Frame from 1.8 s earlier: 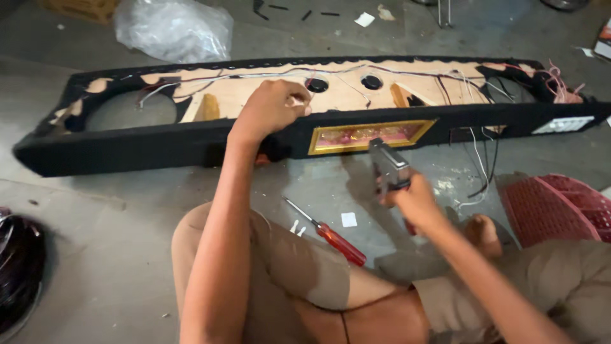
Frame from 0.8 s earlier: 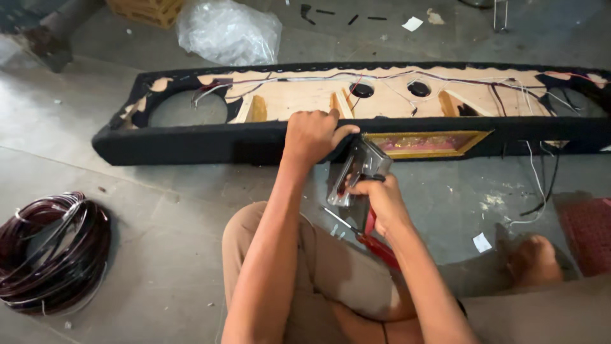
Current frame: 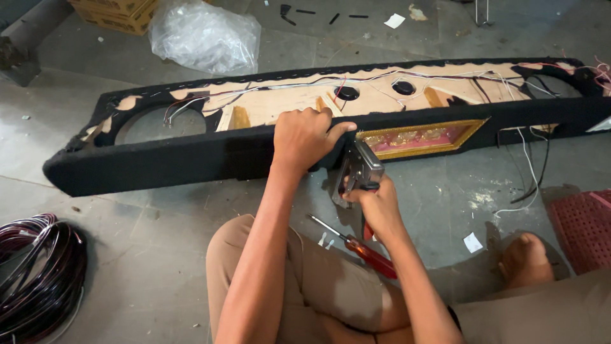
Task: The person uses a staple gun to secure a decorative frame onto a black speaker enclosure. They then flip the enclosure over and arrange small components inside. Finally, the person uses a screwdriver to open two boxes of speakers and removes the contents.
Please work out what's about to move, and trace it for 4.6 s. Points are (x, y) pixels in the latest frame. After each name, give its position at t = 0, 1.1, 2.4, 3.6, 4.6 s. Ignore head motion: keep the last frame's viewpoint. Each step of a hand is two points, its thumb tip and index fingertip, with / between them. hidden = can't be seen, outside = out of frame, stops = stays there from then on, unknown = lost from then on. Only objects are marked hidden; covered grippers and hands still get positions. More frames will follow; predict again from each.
metal staple gun with red handle: (361, 172) (361, 169) (376, 194) (365, 209) outside
left hand: (354, 126)/(320, 128) (353, 125)/(319, 125) (350, 137)/(320, 134) (351, 144)/(353, 124) (382, 146)/(377, 130)
right hand: (349, 198)/(348, 182) (342, 180)/(347, 176) (376, 187)/(373, 184) (371, 196)/(367, 197) outside

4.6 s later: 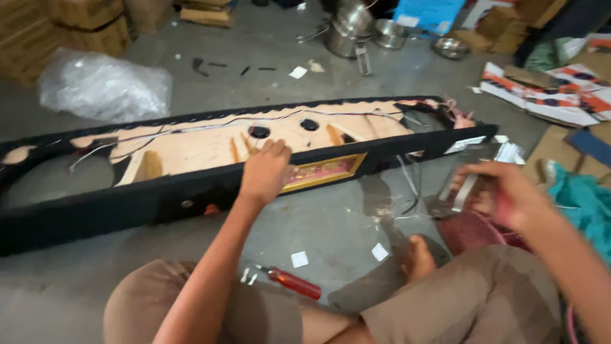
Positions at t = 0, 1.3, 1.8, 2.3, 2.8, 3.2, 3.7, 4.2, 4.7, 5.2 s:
long black speaker enclosure: (253, 161) (270, 161) (265, 160) (268, 160) (270, 161) (265, 162) (268, 160) (267, 160) (267, 162) (255, 147)
left hand: (296, 170)/(289, 158) (295, 177)/(285, 156) (294, 174)/(285, 160) (297, 173)/(288, 158) (99, 210)/(83, 219) (97, 203)/(109, 228) (120, 227)/(148, 243) (126, 226)/(149, 217) (105, 200)/(114, 181) (64, 201)/(85, 199)
right hand: (475, 167)/(464, 172) (519, 246)/(550, 240) (485, 214)/(495, 197) (500, 166)/(507, 160) (386, 163)/(389, 171) (393, 149)/(386, 155) (395, 148)/(384, 155) (394, 148)/(385, 162) (399, 133)/(397, 144) (404, 124)/(414, 134)

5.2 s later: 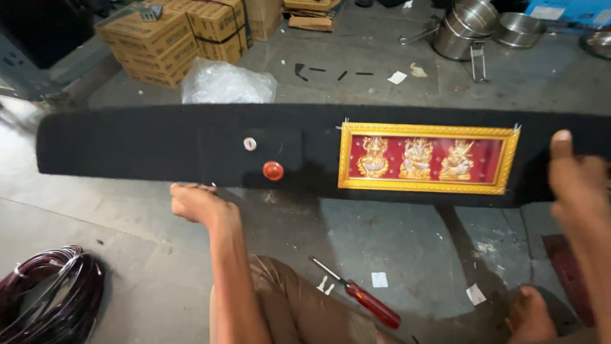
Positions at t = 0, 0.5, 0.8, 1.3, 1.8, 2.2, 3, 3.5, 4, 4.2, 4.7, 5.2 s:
long black speaker enclosure: (339, 153) (336, 142) (348, 147) (364, 133) (355, 167) (390, 175) (390, 178) (386, 176) (450, 166) stops
left hand: (175, 183)/(190, 184) (185, 158)/(192, 141) (193, 164)/(185, 154) (122, 169)/(138, 153) (153, 174)/(151, 173) (176, 165)/(198, 157) (249, 137)/(237, 161) (261, 137)/(245, 161) (335, 143)/(331, 142) (342, 150)/(317, 146) (348, 172)/(336, 162) (368, 224)/(370, 191)
right hand: (532, 143)/(544, 156) (497, 185)/(511, 196) (493, 245)/(507, 258) (503, 231)/(515, 246) (596, 97)/outside (546, 96)/(529, 96) (447, 225)/(473, 177) (460, 201)/(493, 167) (441, 194)/(447, 177) (371, 238)/(380, 202) (371, 239)/(376, 221) (408, 229)/(399, 224)

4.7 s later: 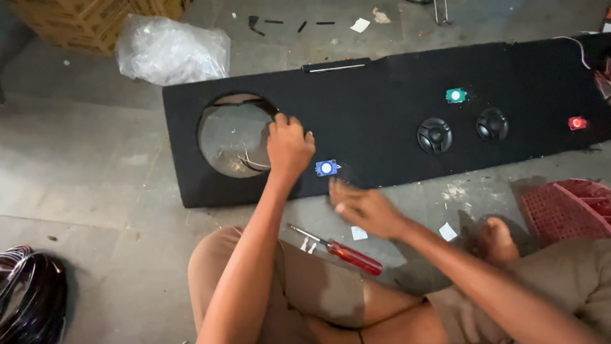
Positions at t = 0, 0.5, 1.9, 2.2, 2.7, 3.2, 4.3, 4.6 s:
left hand: (309, 135)/(295, 127) (333, 186)/(332, 152) (351, 197)/(349, 194) (383, 224)/(368, 221) (339, 178)/(327, 171) (352, 193)/(352, 193) (379, 224)/(365, 180) (387, 203)/(366, 161)
right hand: (335, 200)/(339, 182) (370, 187)/(362, 183) (396, 194)/(398, 189) (388, 201)/(395, 197) (396, 197)/(391, 191) (382, 196)/(382, 193) (392, 176)/(391, 170) (393, 167)/(395, 164)

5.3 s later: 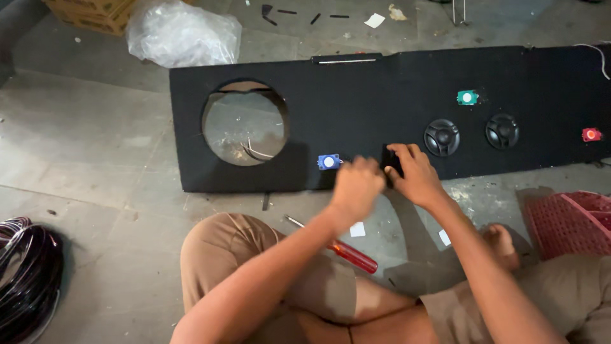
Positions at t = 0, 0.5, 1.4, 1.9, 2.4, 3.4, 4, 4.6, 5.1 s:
left hand: (369, 193)/(371, 183) (298, 139)/(299, 131) (236, 134)/(243, 136) (255, 135)/(253, 133) (253, 127)/(258, 126) (256, 128)/(253, 128) (331, 164)/(321, 141) (331, 170)/(328, 153) (329, 170)/(327, 153)
right hand: (387, 172)/(390, 148) (385, 176)/(386, 152) (376, 191)/(384, 152) (377, 192)/(384, 153) (377, 191)/(384, 153) (376, 191)/(384, 154) (376, 191)/(383, 153) (422, 155)/(457, 130) (420, 164)/(446, 135)

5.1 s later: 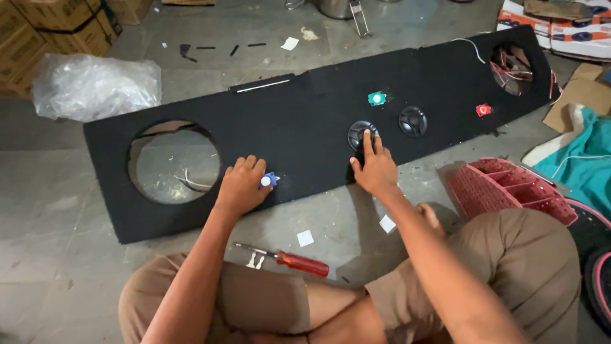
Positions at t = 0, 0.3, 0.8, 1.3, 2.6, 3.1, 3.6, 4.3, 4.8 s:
left hand: (270, 189)/(262, 173) (270, 187)/(262, 172) (272, 187)/(264, 173) (276, 186)/(264, 173) (277, 185)/(261, 173) (231, 150)/(213, 155) (170, 172)/(168, 178) (191, 173)/(192, 174) (205, 169)/(206, 171)
right hand: (355, 163)/(370, 132) (353, 169)/(371, 138) (384, 134)/(397, 120) (409, 135)/(428, 112) (343, 154)/(362, 128) (303, 180)/(307, 148) (290, 203)/(283, 177) (293, 218)/(283, 194) (296, 223)/(284, 198)

